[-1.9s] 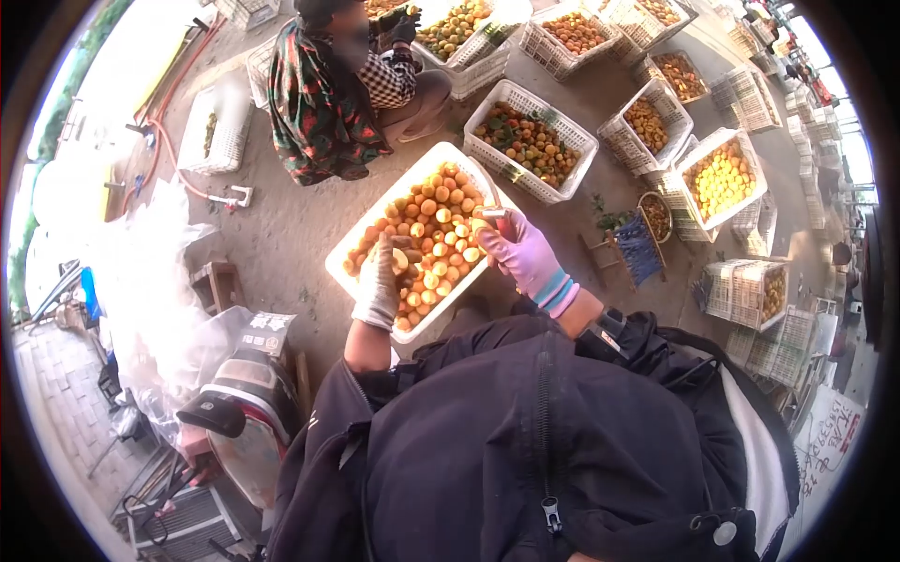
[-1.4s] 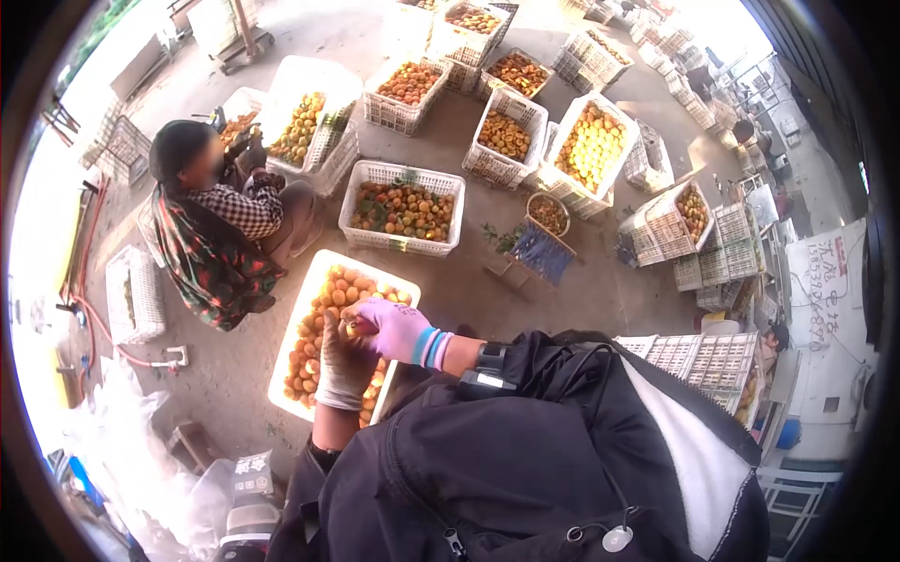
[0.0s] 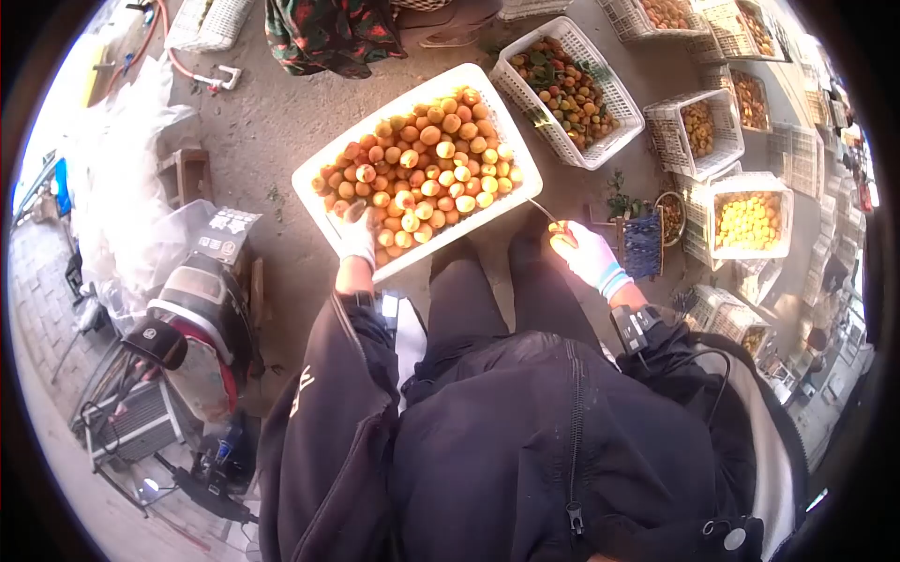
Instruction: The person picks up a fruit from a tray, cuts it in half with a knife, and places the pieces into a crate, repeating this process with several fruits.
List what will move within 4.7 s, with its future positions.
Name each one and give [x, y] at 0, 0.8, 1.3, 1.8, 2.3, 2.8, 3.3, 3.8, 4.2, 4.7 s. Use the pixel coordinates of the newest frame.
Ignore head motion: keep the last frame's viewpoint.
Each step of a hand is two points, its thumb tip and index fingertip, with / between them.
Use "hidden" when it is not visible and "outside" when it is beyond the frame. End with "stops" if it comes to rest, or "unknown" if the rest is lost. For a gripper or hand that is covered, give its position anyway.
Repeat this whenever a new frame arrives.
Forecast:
small curved knife: [548, 216] [525, 233] [576, 287] [610, 353] [549, 348] [445, 276] [411, 259] [413, 269] [453, 273] [436, 233]
apricot: [357, 211] [400, 171] [555, 281] [607, 356] [545, 367] [414, 278] [372, 246] [373, 252] [331, 235] [421, 259]
left hand: [375, 201]/[364, 192] [416, 170]/[407, 153] [574, 302]/[552, 219] [624, 368]/[619, 317] [571, 382]/[555, 323] [441, 294]/[421, 228] [356, 243]/[399, 220] [326, 238]/[413, 229] [293, 233]/[360, 201] [412, 246]/[429, 203]
right hand: [560, 236]/[560, 221] [519, 255]/[517, 242] [591, 313]/[582, 304] [620, 374]/[614, 350] [556, 364]/[569, 348] [464, 291]/[475, 282] [433, 276]/[439, 253] [445, 289]/[452, 274] [474, 289]/[482, 275] [431, 277]/[435, 229]

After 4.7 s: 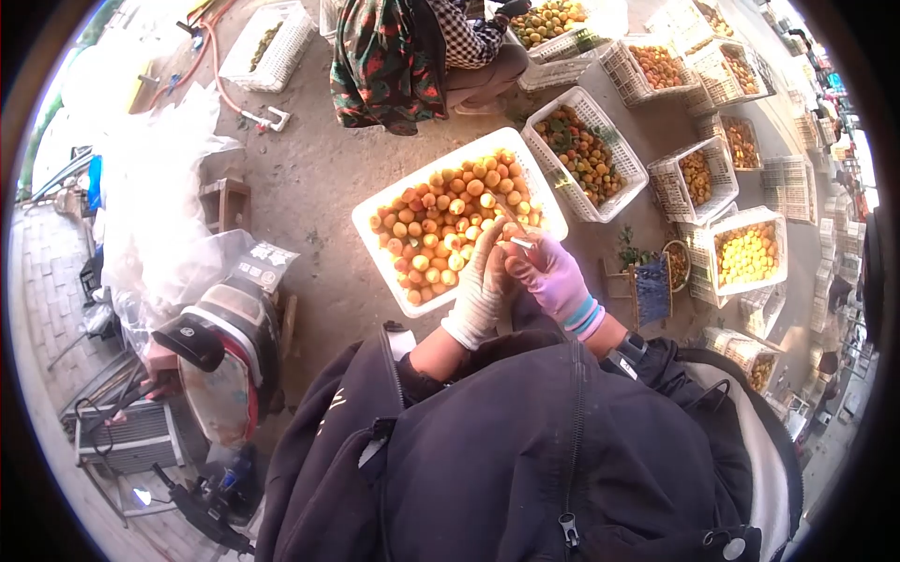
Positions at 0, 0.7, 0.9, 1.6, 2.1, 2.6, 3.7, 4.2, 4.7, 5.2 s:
small curved knife: [517, 229] [473, 258] [491, 250] [535, 218] [555, 207] [623, 288] [722, 217] [634, 267] [597, 292] [528, 249]
apricot: [503, 250] [484, 275] [479, 271] [484, 267] [537, 245] [604, 301] hidden hidden hidden hidden
apricot: hidden hidden hidden hidden hidden hidden hidden hidden [399, 230] [459, 236]
left hand: [502, 236]/[506, 215] [483, 238]/[514, 240] [481, 242]/[505, 247] [473, 237]/[491, 234] [449, 231]/[468, 232] [457, 240]/[459, 233] [485, 301]/[477, 303] [419, 257]/[407, 246] [402, 211]/[384, 200] [466, 230]/[453, 211]
right hand: [517, 257]/[512, 231] [497, 276]/[486, 248] [494, 270]/[496, 240] [526, 240]/[514, 236] [559, 229]/[541, 226] [620, 288]/[613, 293] [717, 215]/[706, 213] [631, 272]/[625, 276] [594, 302]/[591, 301] [534, 262]/[534, 252]

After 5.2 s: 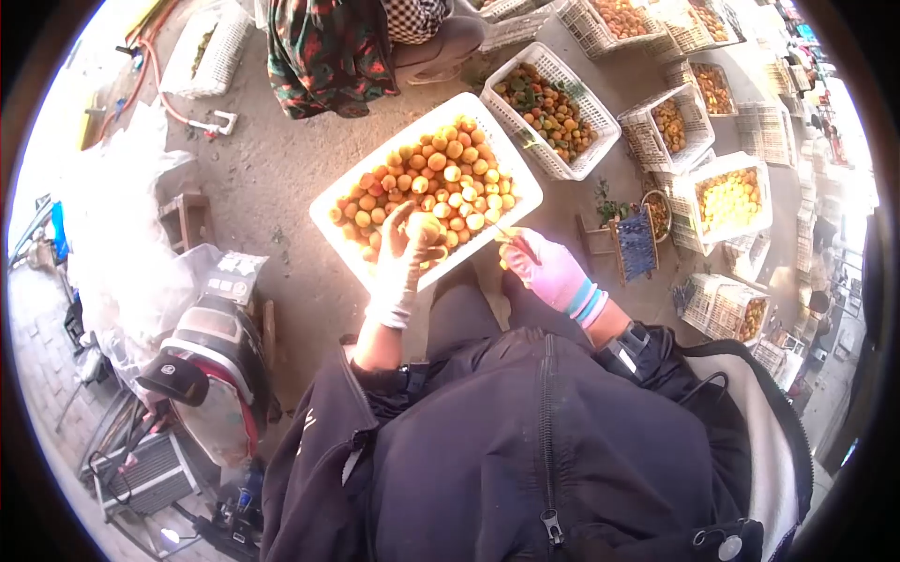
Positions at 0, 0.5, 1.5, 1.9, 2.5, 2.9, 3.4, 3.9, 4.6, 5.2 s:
small curved knife: [503, 232] [574, 268] [577, 279] [529, 268] [553, 241] [561, 276] [622, 203] [581, 188] [437, 243] [451, 201]
apricot: [423, 228] [560, 256] [567, 264] [511, 259] [488, 249] [570, 287] [560, 267] [513, 275] [448, 271] [448, 267]
left hand: [429, 221]/[413, 199] [579, 272]/[556, 211] [572, 264]/[561, 217] [510, 256]/[538, 231] [479, 243]/[493, 209] [569, 275]/[555, 226] [566, 256]/[539, 222] [485, 229]/[518, 240] [432, 245]/[467, 226] [436, 219]/[458, 230]
right hand: [511, 247]/[510, 233] [591, 284]/[588, 276] [596, 289]/[594, 275] [549, 280]/[550, 265] [562, 266]/[559, 229] [580, 299]/[583, 264] [628, 234]/[595, 216] [587, 229]/[546, 209] [467, 262]/[461, 237] [482, 247]/[469, 206]

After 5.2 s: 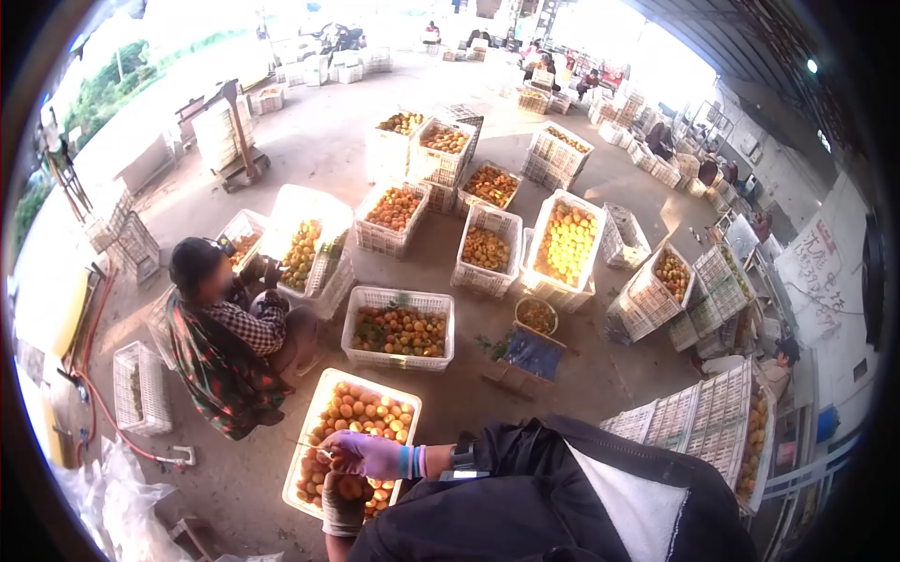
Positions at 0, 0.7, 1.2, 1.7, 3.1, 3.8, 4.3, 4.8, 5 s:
small curved knife: [318, 448] [338, 438] [484, 338] [492, 290] [355, 463] [384, 443] [381, 432] [356, 451] [347, 460]
apricot: [347, 481] [359, 450] [477, 363] [490, 316] hidden hidden hidden hidden hidden
apricot: hidden hidden hidden hidden [333, 465] [367, 442] [365, 430] [336, 450] [325, 456]
left hand: [326, 461]/[346, 460] [331, 434]/[367, 427] [381, 421]/[393, 418] [404, 467]/[402, 472] [342, 465]/[322, 446] [383, 441]/[353, 425] [377, 426]/[353, 411] [338, 447]/[333, 432] [313, 457]/[330, 435]
right hand: [352, 460]/[327, 445] [364, 463]/[352, 431] [479, 340]/[476, 351] [488, 298]/[489, 304] [370, 460]/[369, 457] [403, 439]/[401, 434] [396, 431]/[397, 424] [377, 451]/[372, 442] [370, 460]/[362, 450]

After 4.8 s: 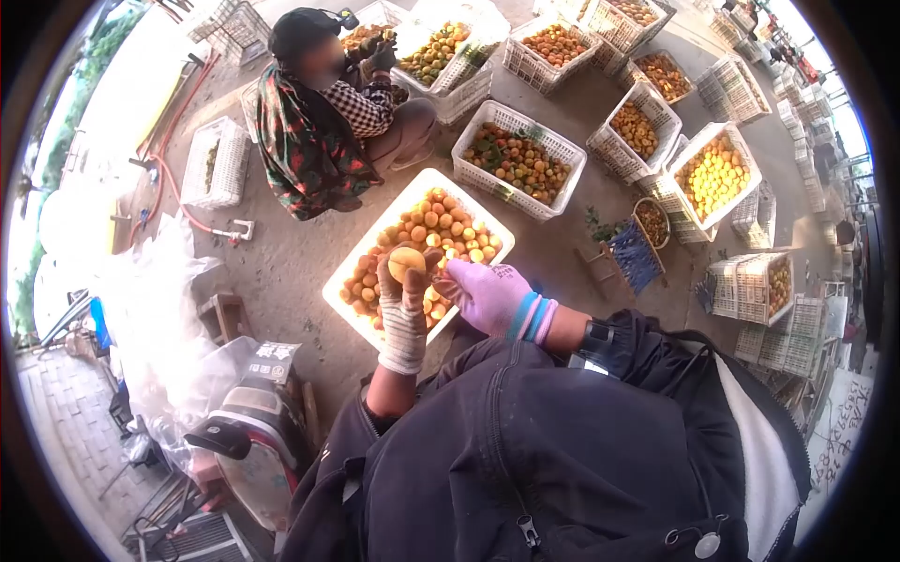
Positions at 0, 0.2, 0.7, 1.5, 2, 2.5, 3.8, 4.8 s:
small curved knife: [429, 274] [413, 280] [441, 273] [362, 305] [401, 233] [430, 200] [447, 191] [477, 199]
apricot: [406, 264] [388, 268] [356, 274] [389, 303] [388, 281] [382, 284] [390, 279] [346, 282]
left hand: [411, 262]/[411, 239] [374, 265]/[406, 243] [337, 269]/[375, 251] [384, 273]/[412, 262] [356, 267]/[389, 253] [348, 267]/[382, 259] [379, 273]/[395, 261] [353, 263]/[356, 259]
right hand: [455, 283]/[453, 269] [439, 290]/[436, 274] [446, 290]/[448, 274] [397, 306]/[388, 286] [405, 265]/[399, 258] [409, 239]/[403, 229] [392, 209]/[400, 244] [452, 210]/[449, 227]

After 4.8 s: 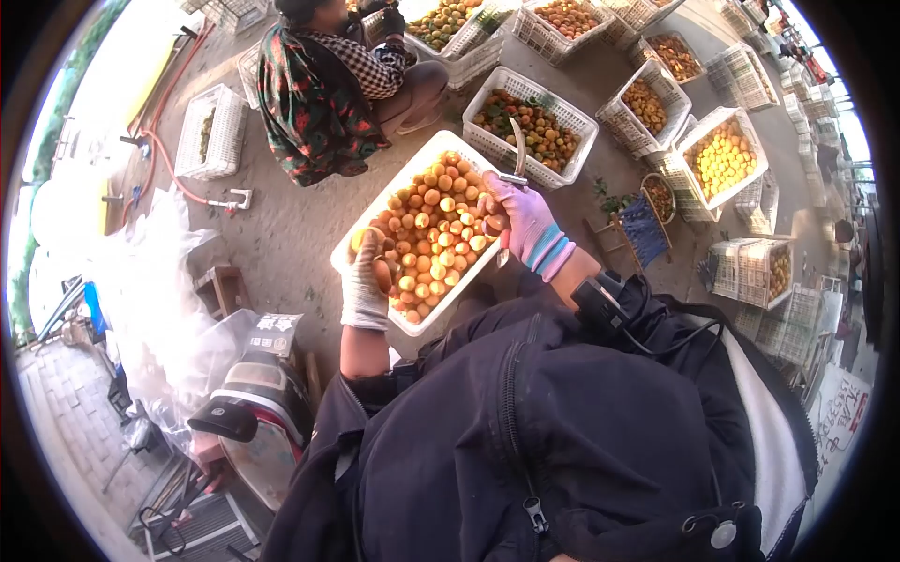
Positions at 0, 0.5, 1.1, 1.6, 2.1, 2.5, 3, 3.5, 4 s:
small curved knife: [519, 159] [551, 172] [640, 190] [688, 140] [621, 153] [560, 222] [493, 219] [469, 218] [520, 225]
apricot: [368, 246] [519, 183] [620, 195] hidden hidden hidden hidden hidden hidden
apricot: hidden hidden hidden hidden hidden [431, 265] [418, 260] [424, 228] [480, 216]
left hand: [377, 225]/[378, 220] [534, 191]/[508, 158] [813, 215]/[828, 205] [624, 133]/[613, 118] [473, 300]/[459, 295] [447, 266]/[436, 253] [400, 237]/[422, 241] [431, 216]/[423, 197] [499, 217]/[464, 184]
right hand: [491, 169]/[488, 186] [534, 165]/[507, 173] [629, 180]/[621, 184] [695, 117]/[683, 114] [612, 159]/[607, 168] [556, 228]/[555, 231] [497, 232]/[491, 234] [473, 224]/[483, 226] [536, 232]/[537, 223]

